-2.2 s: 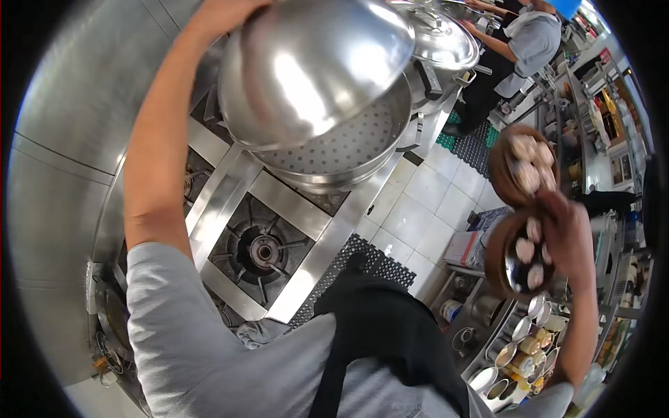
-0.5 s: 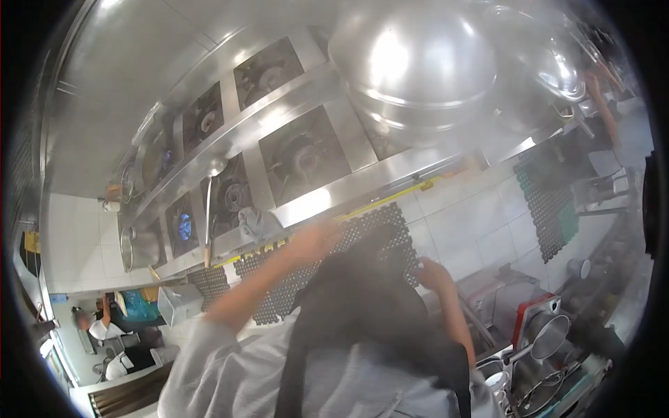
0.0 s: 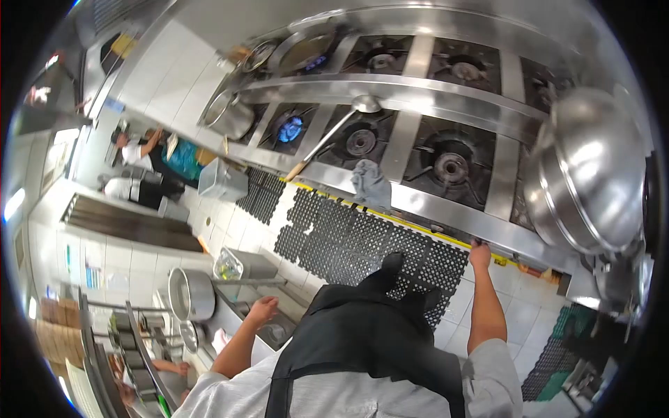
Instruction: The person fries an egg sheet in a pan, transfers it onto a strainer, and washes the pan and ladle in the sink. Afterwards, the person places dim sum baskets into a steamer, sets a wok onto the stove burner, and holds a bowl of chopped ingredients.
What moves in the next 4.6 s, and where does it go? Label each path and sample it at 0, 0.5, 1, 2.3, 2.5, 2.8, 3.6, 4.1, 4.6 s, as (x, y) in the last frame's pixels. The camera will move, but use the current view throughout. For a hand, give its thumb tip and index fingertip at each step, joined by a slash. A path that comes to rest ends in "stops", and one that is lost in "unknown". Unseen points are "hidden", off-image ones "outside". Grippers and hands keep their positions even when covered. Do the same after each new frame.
gray cloth: (370, 184) (370, 184) (370, 184) (370, 184) (370, 184) (366, 181) (421, 171) (484, 125) (341, 100)
long steel ladle with wooden grip: (332, 134) (332, 134) (332, 134) (332, 134) (332, 134) (332, 134) (334, 135) (321, 150) (279, 165)
left hand: (279, 302)/(277, 300) (270, 299)/(270, 297) (253, 270)/(253, 270) (281, 315)/(283, 317) (282, 307)/(284, 310) (279, 288)/(282, 292) (297, 173)/(293, 162) (288, 195)/(285, 197) (267, 227)/(263, 230)
right hand: (470, 241)/(478, 242) (471, 244)/(475, 249) (470, 246)/(478, 251) (473, 248)/(476, 248) (454, 260)/(454, 259) (350, 198)/(354, 182) (416, 163)/(420, 153) (474, 112)/(474, 110) (342, 90)/(340, 90)

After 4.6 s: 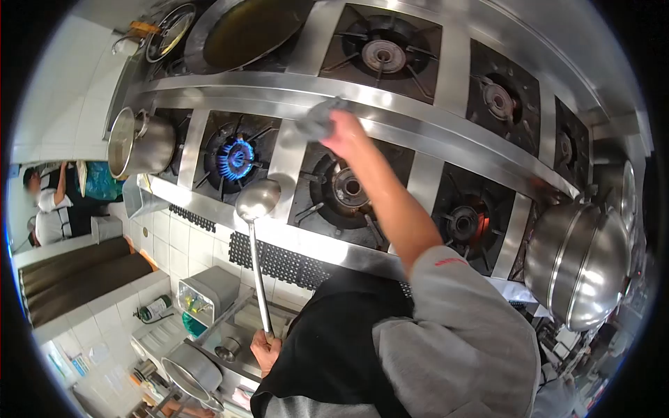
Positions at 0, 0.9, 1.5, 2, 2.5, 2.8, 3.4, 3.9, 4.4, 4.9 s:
gray cloth: (322, 119) (404, 243) (406, 238) stops
long steel ladle with wooden grip: (256, 261) (297, 231) (384, 197) (361, 156) (276, 106) (192, 100) (81, 153) (73, 171) (95, 125) (85, 48)
wire strainer with wooden handle: (165, 31) (165, 31) (165, 31) (165, 31) (165, 31) (165, 31) (165, 31) (165, 31) (143, 58) (133, 38)
yellow fried egg sheet: hidden (174, 41) (174, 41) (174, 41) (174, 41) (174, 41) (174, 41) (174, 41) (172, 35) outside
left hand: (274, 339)/(271, 343) (272, 310)/(270, 303) (235, 309)/(235, 302) (202, 291)/(205, 286) (141, 237)/(145, 235) (112, 201)/(117, 199) (111, 86)/(118, 81) (123, 33)/(141, 28) (107, 83)/(115, 83) (97, 94)/(103, 84)
right hand: (332, 113)/(327, 110) (351, 267)/(354, 245) (356, 241)/(355, 241) (280, 197)/(284, 201) (202, 131)/(213, 124) (129, 144)/(146, 120) (69, 191)/(77, 171) (66, 203)/(74, 194) (74, 146)/(84, 137) (61, 78)/(62, 72)

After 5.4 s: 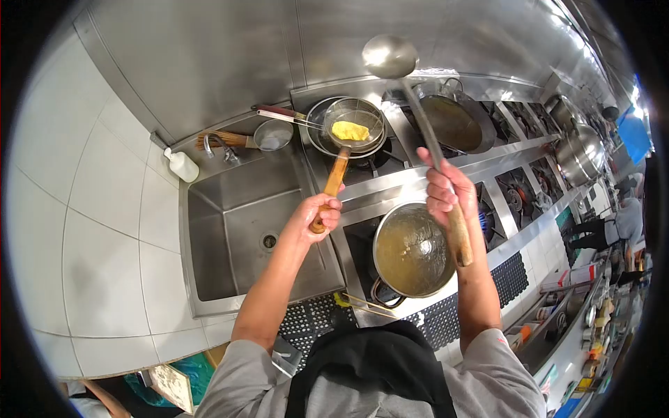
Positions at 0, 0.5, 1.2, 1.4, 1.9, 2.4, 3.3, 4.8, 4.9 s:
long steel ladle with wooden grip: (429, 141) (404, 154) (544, 243) (528, 232) (510, 211) stops
left hand: (332, 199)/(342, 187) (307, 180)/(324, 179) (245, 321)/(259, 333) (310, 367)/(318, 376) (448, 337)/(441, 346) (505, 300)/(498, 303) (555, 286)/(548, 285) (542, 321)/(539, 321) (543, 319)/(540, 319)
right hand: (446, 161)/(424, 152) (418, 164)/(401, 161) (544, 254)/(538, 247) (530, 246)/(532, 240) (523, 236)/(530, 226) (482, 357)/(481, 358) (566, 358)/(564, 365) (568, 339)/(579, 337) (568, 339)/(579, 338)

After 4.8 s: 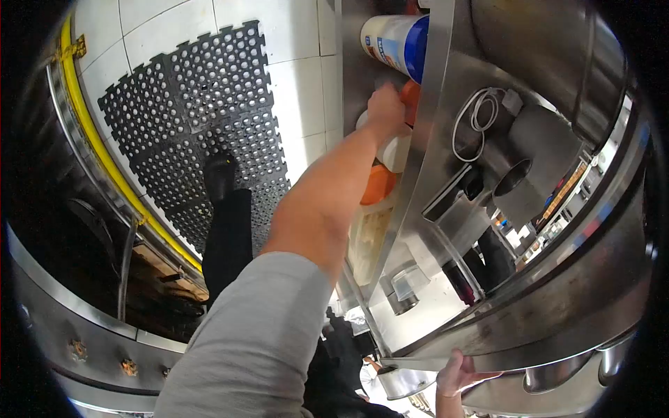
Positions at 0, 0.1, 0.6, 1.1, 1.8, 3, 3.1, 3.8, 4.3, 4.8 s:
translucent tub with orange lid: (410, 101) (402, 94) (367, 97) (339, 109) (398, 107) (398, 107) hidden hidden hidden hidden
plastic tub of dried seaweed: (374, 182) (374, 182) (374, 182) (374, 182) (374, 182) (290, 291) (281, 361) outside outside outside
round orange lid: (377, 185) (377, 185) (377, 185) (377, 185) (377, 185) (306, 318) (296, 382) outside outside outside
left hand: (405, 98)/(393, 95) (401, 98)/(391, 94) (358, 123)/(345, 114) (339, 127)/(324, 123) (387, 168)/(374, 146) (277, 329)/(262, 327) (268, 386)/(254, 383) outside outside outside
right hand: (453, 357)/(495, 360) (453, 354)/(495, 356) (459, 346)/(501, 350) (469, 345)/(510, 353) (467, 350)/(484, 342) (460, 374)/(512, 371) (441, 411)/(488, 407) outside outside outside

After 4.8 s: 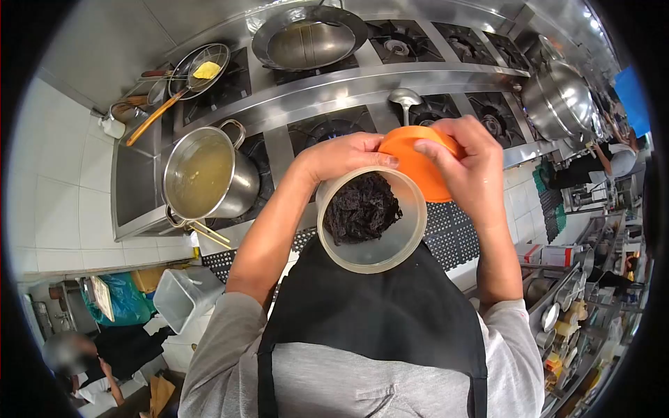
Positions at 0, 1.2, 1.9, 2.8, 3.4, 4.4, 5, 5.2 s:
plastic tub of dried seaweed: (370, 217) (355, 218) (335, 223) (336, 210) (405, 210) (532, 272) hidden hidden
round orange lid: (421, 160) (366, 146) (343, 161) (419, 138) (432, 202) (549, 274) hidden hidden
piece of dried seaweed: hidden (370, 209) (330, 16) hidden hidden hidden hidden hidden
left hand: (394, 161)/(406, 151) (343, 171)/(350, 161) (314, 182)/(324, 170) (330, 159)/(342, 156) (389, 126)/(393, 135) (481, 243)/(477, 235) (464, 243)/(456, 242) (428, 233)/(423, 231)
right hand: (433, 142)/(447, 126) (393, 210)/(380, 189) (351, 18)/(351, 10) (438, 137)/(423, 119) (442, 207)/(445, 192) (548, 286)/(545, 286) (527, 321)/(520, 322) (516, 305)/(508, 304)

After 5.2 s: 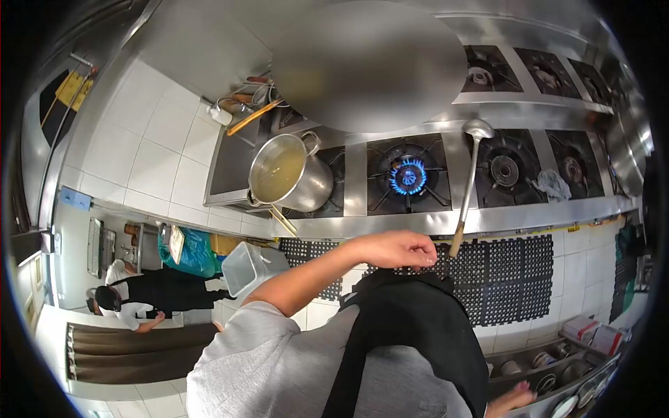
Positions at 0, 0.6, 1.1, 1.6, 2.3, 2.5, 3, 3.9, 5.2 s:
long steel ladle with wooden grip: (469, 186) (472, 186) (466, 171) (313, 77) (297, 86) (299, 97) (393, 249) outside outside
wire strainer with wooden handle: (272, 106) (276, 98) (283, 99) (264, 91) (271, 88) (275, 103) (264, 109) hidden hidden
yellow fried egg sheet: (300, 85) (298, 84) (297, 84) (273, 75) (271, 62) (275, 75) (401, 134) outside outside
left hand: (429, 263)/(431, 260) (244, 127)/(243, 125) (251, 129)/(252, 131) (248, 120)/(252, 121) (251, 116)/(257, 117) (242, 117)/(253, 122) (202, 122)/(219, 113) (397, 379)/(413, 371) (393, 373)/(401, 369)
right hand: (538, 383)/(532, 378) (448, 235)/(466, 239) (428, 228)/(431, 234) (281, 107)/(289, 98) (277, 95)/(279, 98) (283, 103)/(281, 106) (361, 304)/(369, 279) outside outside

